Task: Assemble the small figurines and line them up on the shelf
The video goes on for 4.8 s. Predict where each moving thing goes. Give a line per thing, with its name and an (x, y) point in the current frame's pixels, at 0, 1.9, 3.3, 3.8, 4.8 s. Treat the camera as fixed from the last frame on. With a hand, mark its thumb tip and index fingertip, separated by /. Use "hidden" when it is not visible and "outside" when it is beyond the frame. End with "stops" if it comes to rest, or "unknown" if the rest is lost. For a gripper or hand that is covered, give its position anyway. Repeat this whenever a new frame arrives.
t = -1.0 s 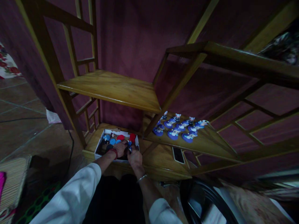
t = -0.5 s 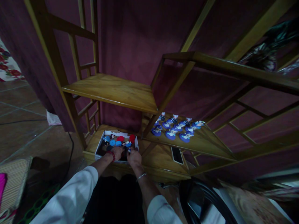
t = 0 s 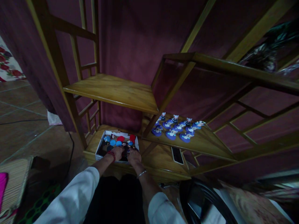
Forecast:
left hand: (120, 155)/(124, 153) (121, 153)/(124, 153) (124, 148)/(127, 145) (124, 147)/(127, 144) (124, 151)/(126, 148)
right hand: (129, 153)/(129, 150) (129, 146)/(129, 143) (130, 146)/(129, 143) (129, 148)/(128, 145) (128, 153)/(128, 148)

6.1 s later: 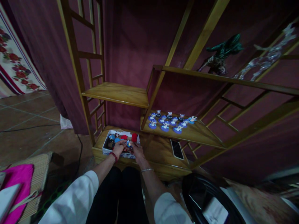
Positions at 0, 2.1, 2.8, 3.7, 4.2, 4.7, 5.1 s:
left hand: (128, 143)/(128, 141) (121, 142)/(123, 141) (123, 141)/(125, 141) stops

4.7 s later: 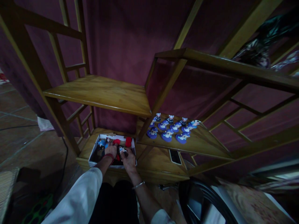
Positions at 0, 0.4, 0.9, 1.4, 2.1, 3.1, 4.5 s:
small black-haired figurine in white and blue: (123, 151) (123, 151) (123, 151) (123, 151) (123, 151) hidden (127, 163)
left hand: (115, 147)/(117, 145) (115, 148)/(117, 145) (114, 149)/(116, 147) (115, 150)/(117, 147) (117, 153)/(117, 147) (118, 153)/(119, 150) (120, 165)/(121, 159)

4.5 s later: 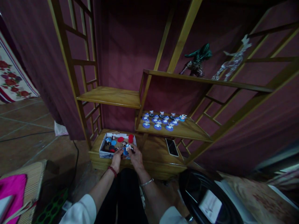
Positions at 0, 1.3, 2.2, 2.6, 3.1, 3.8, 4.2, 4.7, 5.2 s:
left hand: (124, 150)/(125, 147) (128, 149)/(128, 148) (129, 150)/(130, 149) (129, 150)/(130, 150) (128, 151)/(129, 151) (129, 152)/(130, 150) (130, 152)/(131, 148) (130, 152)/(130, 148) (128, 152)/(128, 150)
right hand: (129, 149)/(129, 144) (134, 148)/(134, 143) (134, 150)/(134, 145) (134, 151)/(133, 145) (133, 152)/(131, 146) (133, 152)/(132, 147) (133, 151)/(133, 148) (132, 151)/(132, 148) (132, 151)/(131, 146)

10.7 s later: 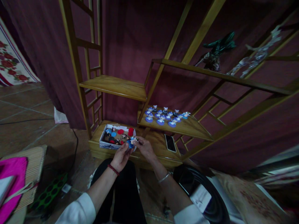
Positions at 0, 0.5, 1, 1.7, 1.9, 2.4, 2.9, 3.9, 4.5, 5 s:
small black-haired figurine in white and blue: (134, 142) (134, 141) (133, 141) (133, 142) (133, 143) (134, 143) (134, 143) (136, 143) (140, 145) (145, 144)
round blue figurine base: (130, 144) (130, 144) (130, 145) (130, 146) (130, 146) (129, 145) (130, 146) (132, 145) (136, 147) (141, 146)
left hand: (129, 144)/(129, 143) (129, 143)/(129, 143) (129, 144)/(129, 143) (129, 146)/(129, 142) (130, 146)/(130, 142) (130, 147)/(130, 143) (130, 147)/(130, 143) (133, 148)/(132, 143) (137, 150)/(137, 145) (141, 148)/(141, 143)
right hand: (133, 142)/(133, 138) (133, 142)/(133, 137) (133, 143)/(130, 138) (132, 144)/(131, 139) (132, 144)/(132, 140) (133, 145)/(133, 140) (133, 146)/(132, 140) (135, 145)/(134, 141) (139, 147)/(137, 142) (145, 147)/(145, 138)

